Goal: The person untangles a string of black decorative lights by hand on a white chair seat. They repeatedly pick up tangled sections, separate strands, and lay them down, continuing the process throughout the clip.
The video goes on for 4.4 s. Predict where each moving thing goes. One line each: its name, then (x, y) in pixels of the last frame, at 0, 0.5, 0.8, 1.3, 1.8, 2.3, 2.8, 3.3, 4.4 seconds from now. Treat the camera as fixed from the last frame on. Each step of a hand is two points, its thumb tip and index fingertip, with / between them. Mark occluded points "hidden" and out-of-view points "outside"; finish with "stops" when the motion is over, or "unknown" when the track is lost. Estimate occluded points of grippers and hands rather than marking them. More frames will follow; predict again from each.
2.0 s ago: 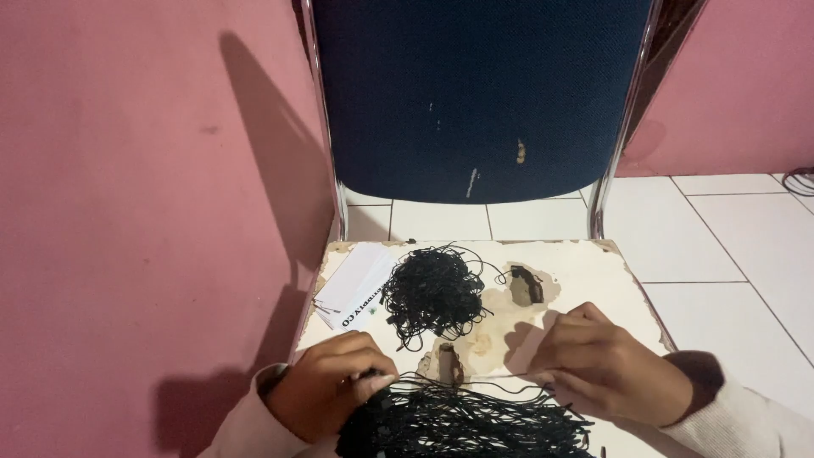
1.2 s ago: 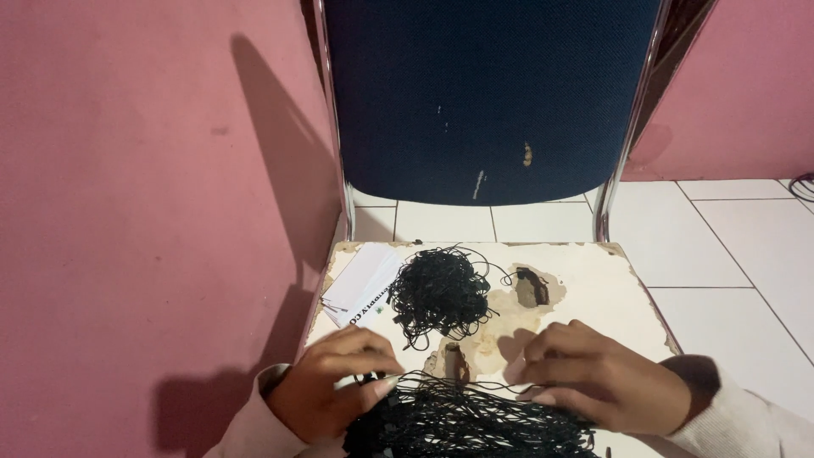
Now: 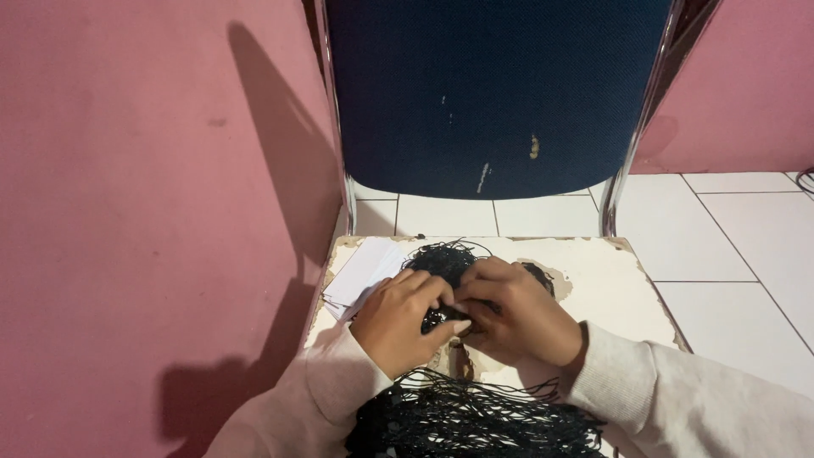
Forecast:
single black string: hidden hidden hidden hidden hidden (438, 303) (458, 316) (445, 315) (441, 379)
left hand: (454, 326)/(447, 305) (445, 280)/(443, 283) (444, 282)/(444, 287) (449, 299)/(439, 312) (417, 280)/(421, 303) (408, 281)/(418, 296) (438, 301)/(445, 315) (418, 295)/(430, 303) (357, 398)/(334, 402)
right hand: (462, 313)/(454, 311) (461, 299)/(457, 293) (457, 307)/(458, 301) (462, 290)/(457, 281) (476, 292)/(466, 279) (460, 321)/(455, 313) (491, 340)/(440, 289) (464, 328)/(449, 311) (534, 364)/(527, 361)

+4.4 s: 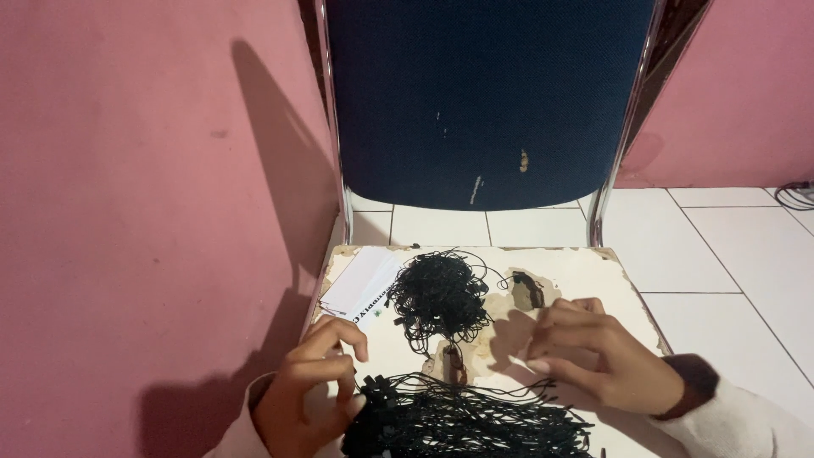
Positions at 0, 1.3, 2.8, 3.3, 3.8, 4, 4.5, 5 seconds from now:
single black string: hidden (472, 280) (458, 278) (434, 257) (451, 358) (451, 392) hidden hidden
left hand: (364, 397)/(340, 403) (456, 299)/(454, 287) (431, 269)/(435, 273) (370, 243)/(378, 241) (366, 352)/(361, 355) (358, 391)/(355, 392) (369, 361)/(362, 359) (409, 282)/(406, 284)
right hand: (534, 366)/(527, 364) (475, 288)/(465, 273) (484, 269)/(476, 263) (491, 259)/(482, 258) (547, 349)/(534, 338) (534, 408)/(533, 410) (511, 349)/(502, 340) (458, 303)/(452, 301)

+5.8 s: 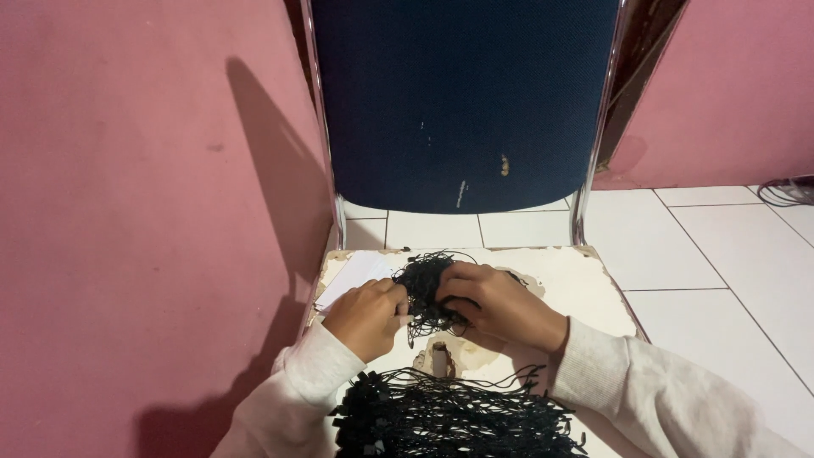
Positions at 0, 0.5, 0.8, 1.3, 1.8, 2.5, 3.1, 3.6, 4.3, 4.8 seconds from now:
tangled clump of black strings: (426, 293) (440, 285) (439, 287) (445, 296) (441, 309) (436, 303) (419, 304) stops
single black string: hidden hidden hidden (430, 274) (437, 278) (442, 269) (445, 286) (453, 324) (451, 386) (453, 402)
left hand: (395, 318)/(400, 315) (435, 299)/(432, 300) (430, 310)/(430, 318) (405, 290)/(409, 285) (418, 298)/(415, 283) (420, 292)/(416, 263) (380, 282)/(379, 272) (383, 333)/(394, 318) (388, 387)/(393, 386) (375, 401)/(391, 406)
right hand: (448, 304)/(440, 301) (428, 323)/(427, 317) (442, 290)/(437, 286) (449, 271)/(445, 274) (450, 275)/(439, 280) (461, 264)/(453, 267) (509, 293)/(501, 283) (524, 342)/(516, 325) (526, 387)/(525, 391) (521, 408)/(526, 409)

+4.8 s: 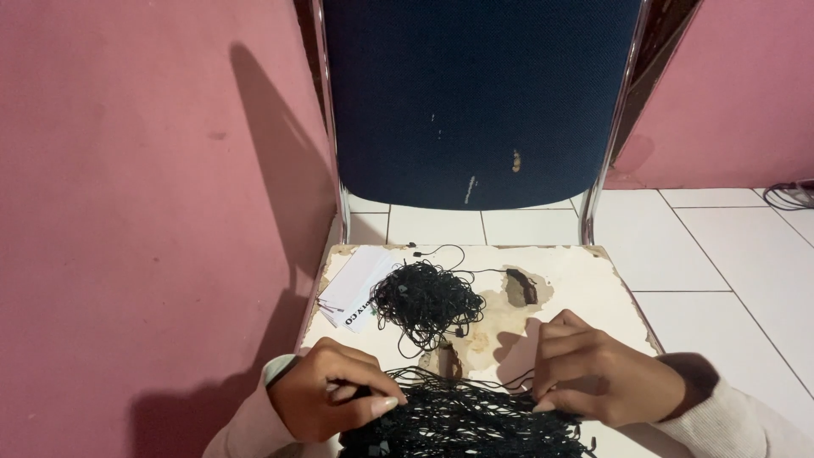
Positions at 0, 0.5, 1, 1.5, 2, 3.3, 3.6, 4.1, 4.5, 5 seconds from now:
tangled clump of black strings: (426, 300) (426, 300) (430, 302) (443, 315) (442, 302) (442, 300) (432, 291) (432, 291) (456, 285) (460, 277)
left hand: (386, 398)/(402, 403) (395, 301)/(395, 300) (414, 275)/(395, 283) (471, 277)/(462, 277) (432, 292)/(434, 273) (436, 295)/(433, 267) (420, 294)/(417, 271) (442, 269)/(434, 239) (423, 302)/(453, 231) (458, 287)/(458, 267)
right hand: (536, 408)/(539, 409) (543, 374)/(537, 377) (523, 367)/(524, 368) (434, 287)/(441, 290) (470, 248)/(454, 250) (501, 238)/(480, 247) (518, 230)/(495, 238) (471, 263)/(456, 250) (470, 278)/(459, 251) (468, 268)/(462, 250)

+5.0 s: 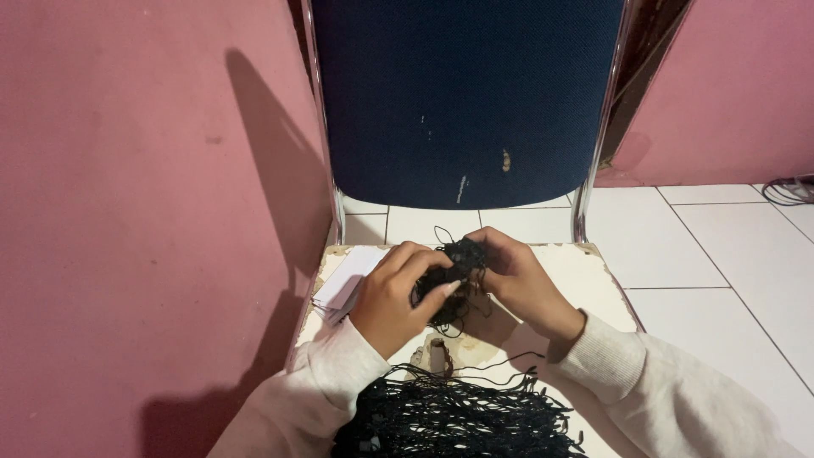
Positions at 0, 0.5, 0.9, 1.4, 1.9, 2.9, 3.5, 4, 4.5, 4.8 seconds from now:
tangled clump of black strings: (453, 277) (452, 281) (449, 280) (447, 303) (443, 301) (447, 292) (446, 295) (452, 297) (445, 294) (427, 292)
single black string: hidden hidden hidden hidden hidden hidden (452, 262) (450, 266) (439, 246) (445, 236)
left hand: (451, 287)/(451, 267) (459, 288)/(452, 276) (469, 306)/(455, 301) (442, 271)/(438, 273) (409, 253)/(411, 258) (455, 296)/(442, 300) (447, 298)/(440, 298) (451, 302)/(444, 299) (423, 271)/(415, 276) (404, 265)/(399, 266)
right hand: (462, 268)/(456, 250) (458, 269)/(450, 251) (460, 282)/(446, 261) (459, 302)/(444, 252) (462, 275)/(452, 268) (453, 267)/(439, 257) (466, 255)/(452, 253) (464, 256)/(450, 258) (478, 245)/(464, 238) (493, 232)/(482, 228)

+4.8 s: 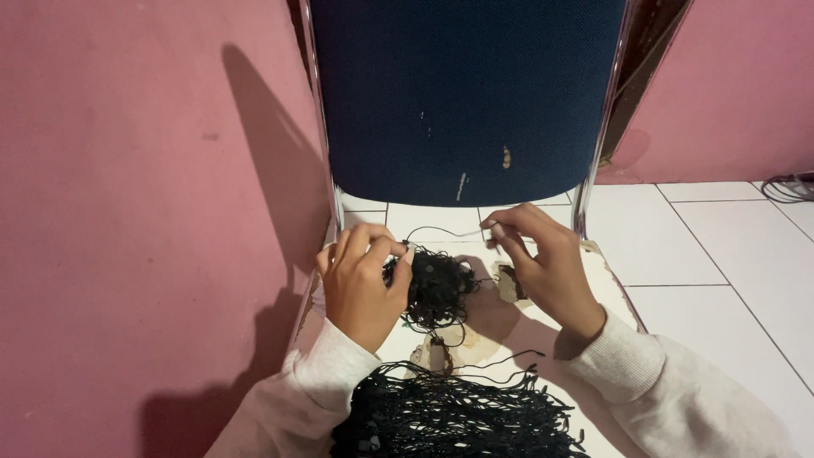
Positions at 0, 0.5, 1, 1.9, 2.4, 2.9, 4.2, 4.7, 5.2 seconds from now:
single black string: (445, 232) (437, 250) (461, 367) hidden hidden hidden hidden hidden hidden
left hand: (404, 261)/(398, 262) (406, 251)/(405, 259) (409, 366)/(409, 368) (378, 379)/(382, 370) (420, 309)/(421, 283) (423, 304)/(423, 276) (453, 291)/(439, 289) (440, 289)/(428, 286) (448, 310)/(432, 299)
right hand: (493, 227)/(482, 223) (477, 246)/(465, 242) (510, 356)/(510, 364) (512, 375)/(504, 370) (452, 296)/(449, 290) (462, 246)/(455, 247) (426, 301)/(440, 302) (446, 277)/(439, 277) (449, 269)/(441, 262)

